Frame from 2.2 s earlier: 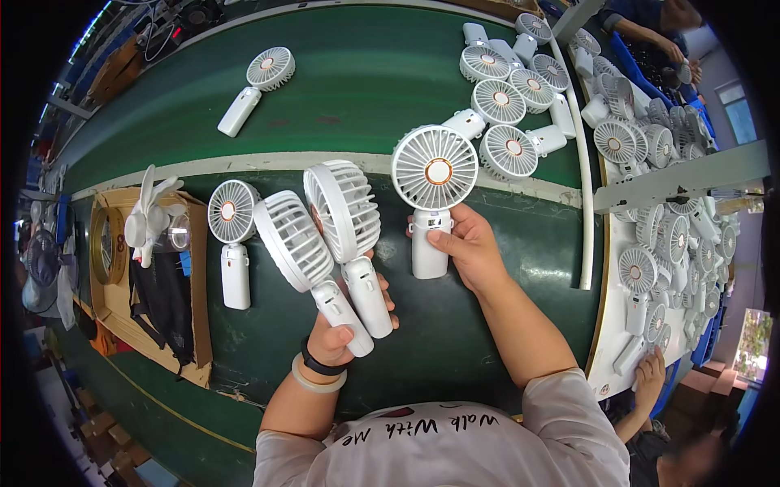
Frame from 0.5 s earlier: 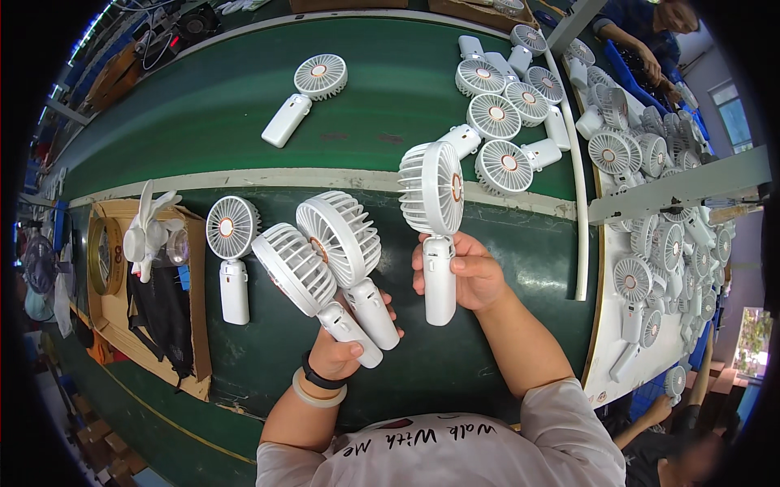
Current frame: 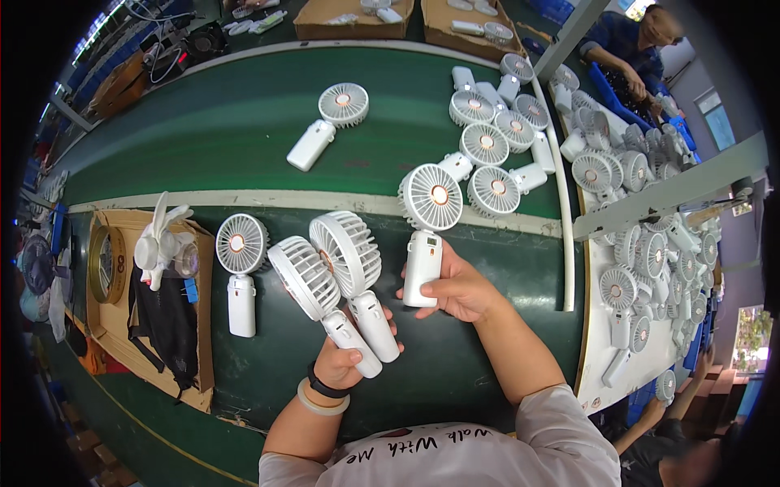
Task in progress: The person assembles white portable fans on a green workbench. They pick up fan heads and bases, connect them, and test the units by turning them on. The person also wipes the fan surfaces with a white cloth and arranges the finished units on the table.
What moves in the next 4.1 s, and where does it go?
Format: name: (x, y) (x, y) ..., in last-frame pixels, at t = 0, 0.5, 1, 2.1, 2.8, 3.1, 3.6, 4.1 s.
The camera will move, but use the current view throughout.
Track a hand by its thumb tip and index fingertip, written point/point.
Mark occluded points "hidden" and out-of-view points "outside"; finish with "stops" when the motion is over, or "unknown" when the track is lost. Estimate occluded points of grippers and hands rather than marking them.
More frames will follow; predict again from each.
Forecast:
pair of white portable fans: (336, 290) (345, 298) (351, 297) (421, 275) (417, 278) (421, 273) (650, 335) (641, 328)
left hand: (361, 356)/(372, 297) (352, 373)/(381, 306) (361, 374)/(389, 302) (421, 364)/(393, 312) (406, 351)/(394, 312) (401, 346)/(396, 303) (413, 342)/(423, 324) (410, 374)/(418, 345)
right hand: (423, 287)/(414, 238) (417, 99)/(431, 63) (414, 281)/(408, 263) (452, 293)/(392, 272) (450, 296)/(387, 275) (453, 280)/(391, 268) (665, 347)/(660, 339) (649, 330)/(645, 328)

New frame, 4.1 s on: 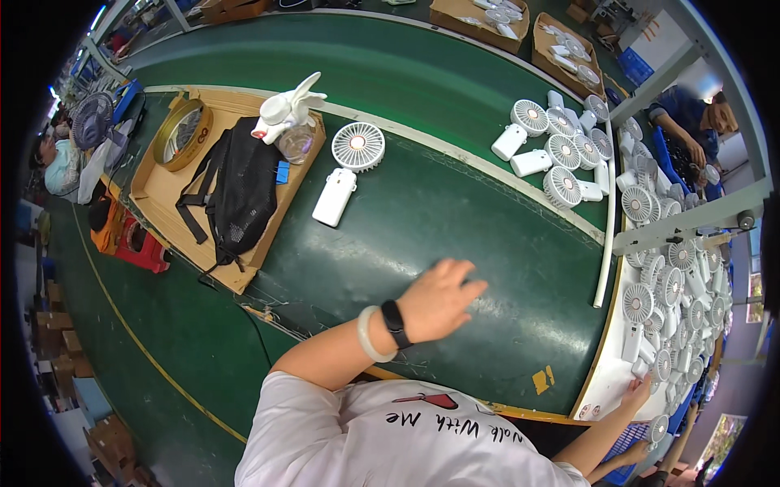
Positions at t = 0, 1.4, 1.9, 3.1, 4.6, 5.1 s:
white portable fan: (347, 170) (434, 154) (459, 142) (440, 182) (441, 171) (450, 179)
white portable fan: (520, 128) (520, 128) (520, 128) (520, 128) (515, 156) (502, 165)
left hand: (462, 311)/(481, 281) (391, 167)/(432, 178) (457, 167)/(462, 162) (445, 203)/(443, 188) (451, 211)/(444, 180) (438, 199)/(454, 218)
right hand: (649, 373)/(645, 372) (483, 192)/(480, 183) (461, 194)/(471, 186) (469, 193)/(467, 188) (540, 180)/(501, 164) (496, 189)/(491, 179)

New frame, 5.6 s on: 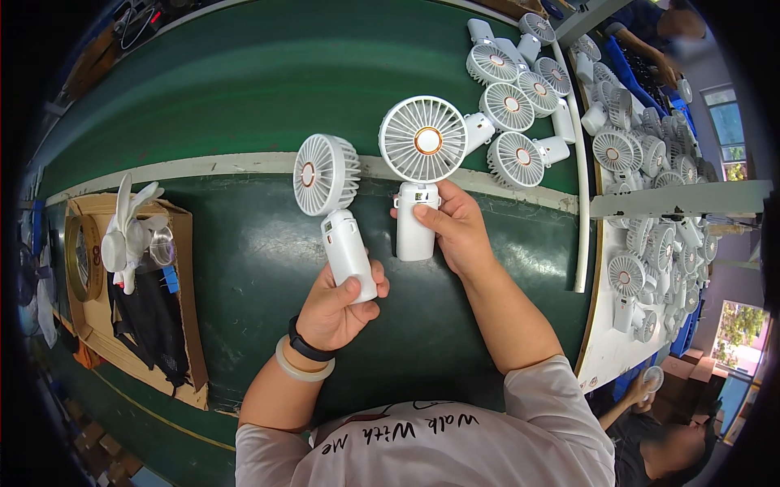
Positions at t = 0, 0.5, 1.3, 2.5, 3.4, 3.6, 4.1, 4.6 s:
white portable fan: (336, 213) (341, 218) (403, 214) (409, 215) (302, 231) (310, 230) (319, 239) (320, 245)
white portable fan: (420, 177) (426, 175) (383, 172) (392, 169) (342, 216) (346, 217) (360, 231) (363, 232)
white portable fan: (529, 157) (529, 157) (529, 157) (529, 157) (536, 159) (531, 160) (484, 184) (431, 202)
left hand: (349, 273)/(367, 254) (386, 305)/(377, 257) (400, 283)/(354, 217) (410, 274)/(367, 221) (286, 244)/(325, 235) (292, 244)/(326, 223) (300, 248)/(371, 230) (298, 257)/(369, 233)
right hand: (416, 208)/(409, 183) (421, 204)/(411, 183) (400, 247)/(380, 202) (409, 251)/(381, 210) (571, 161)/(562, 132) (558, 170)/(534, 141) (525, 207)/(464, 193) (434, 231)/(419, 208)

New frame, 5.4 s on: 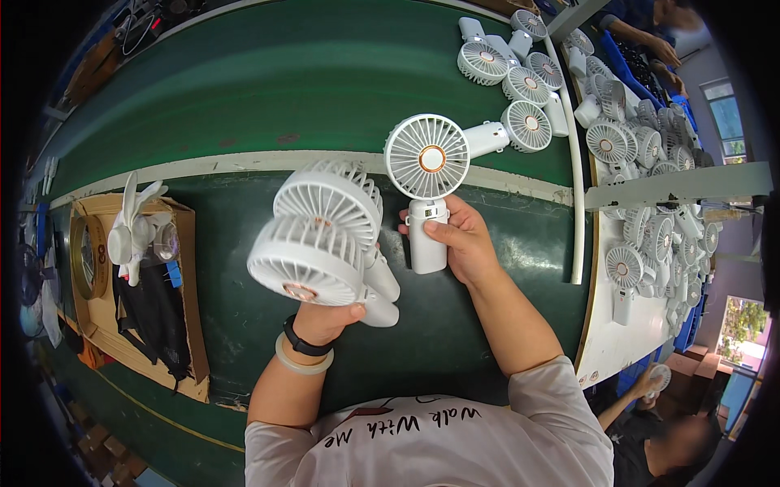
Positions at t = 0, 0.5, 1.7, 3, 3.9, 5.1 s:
white portable fan: (319, 270) (316, 274) (423, 226) (664, 345) (656, 300) (656, 300)
white portable fan: (341, 225) (342, 235) (388, 207) (660, 328) hidden hidden
white portable fan: (427, 192) (405, 196) (353, 197) (661, 319) hidden hidden
white portable fan: (508, 131) (508, 131) (508, 131) (508, 131) (522, 139) (251, 242)
white portable fan: (479, 54) (479, 54) (479, 54) (479, 54) (479, 54) (440, 179)
left hand: (363, 309)/(353, 233) (345, 310)/(346, 221) (394, 314)/(365, 221) (385, 274)/(387, 240) (455, 154)/(471, 124) (356, 312)/(323, 270)
right hand: (425, 225)/(414, 196) (409, 244)/(403, 205) (439, 295)/(385, 224) (647, 343)/(651, 326) (646, 337)/(658, 328) (455, 182)/(428, 162)

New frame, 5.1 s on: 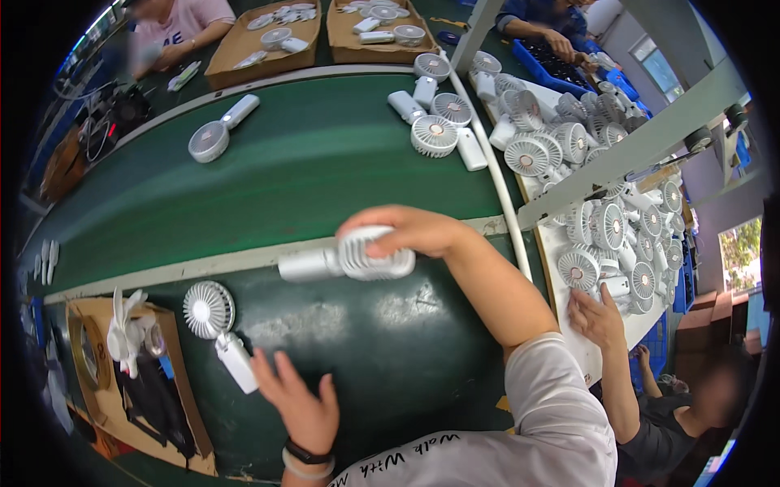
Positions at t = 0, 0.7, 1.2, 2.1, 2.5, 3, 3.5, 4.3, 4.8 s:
white portable fan: (349, 257) (328, 321) (349, 323) (333, 319) (349, 332) (343, 321) (338, 319) (334, 320) (336, 337)
white portable fan: (423, 124) (418, 125) (416, 171) (396, 255) (384, 271) (389, 269) (383, 276) (385, 276) (389, 275)
left hand: (320, 381)/(279, 352) (345, 361)/(309, 333) (360, 362)/(337, 334) (333, 354)/(336, 324) (339, 369)/(345, 340) (320, 358)/(345, 335) (318, 354)/(350, 338) (325, 360)/(343, 333) (350, 364)/(341, 338)
right hand: (365, 255)/(344, 241) (420, 159)/(424, 128) (416, 212)/(433, 176) (410, 284)/(390, 265) (392, 326)/(375, 282) (394, 315)/(381, 285) (405, 294)/(375, 282) (416, 281)/(373, 278) (420, 279)/(374, 274)

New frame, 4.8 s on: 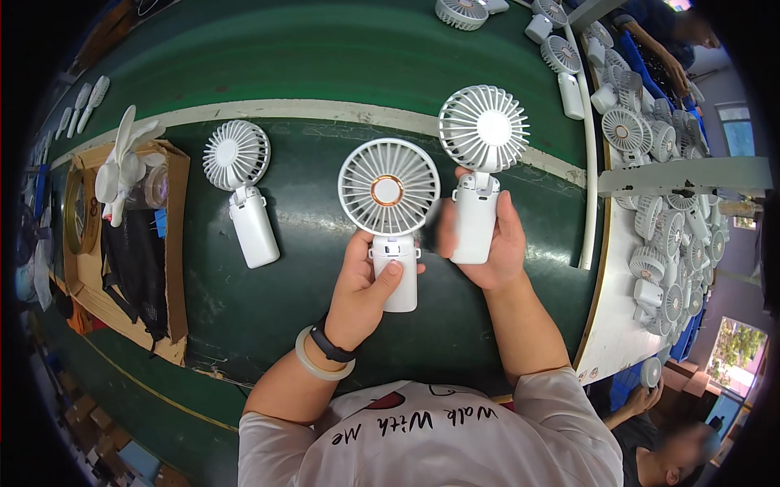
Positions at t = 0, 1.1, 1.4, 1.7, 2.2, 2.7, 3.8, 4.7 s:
white portable fan: (391, 223) (394, 226) (393, 227) (386, 229) (363, 214) (360, 227) (371, 222) (643, 295)
white portable fan: (480, 172) (482, 172) (481, 172) (478, 170) (466, 177) (467, 181) (420, 184) (631, 299)
left hand: (398, 260)/(394, 228) (394, 258)/(391, 231) (393, 257)/(393, 232) (393, 259)/(391, 231) (381, 268)/(391, 243) (418, 294)/(412, 266) (418, 292)/(397, 236) (422, 298)/(426, 260)
right hand: (510, 190)/(459, 167) (511, 189)/(461, 168) (511, 190)/(460, 169) (511, 189)/(458, 168) (465, 207)/(451, 184) (466, 211)/(454, 189) (423, 282)/(408, 214) (624, 303)/(620, 295)

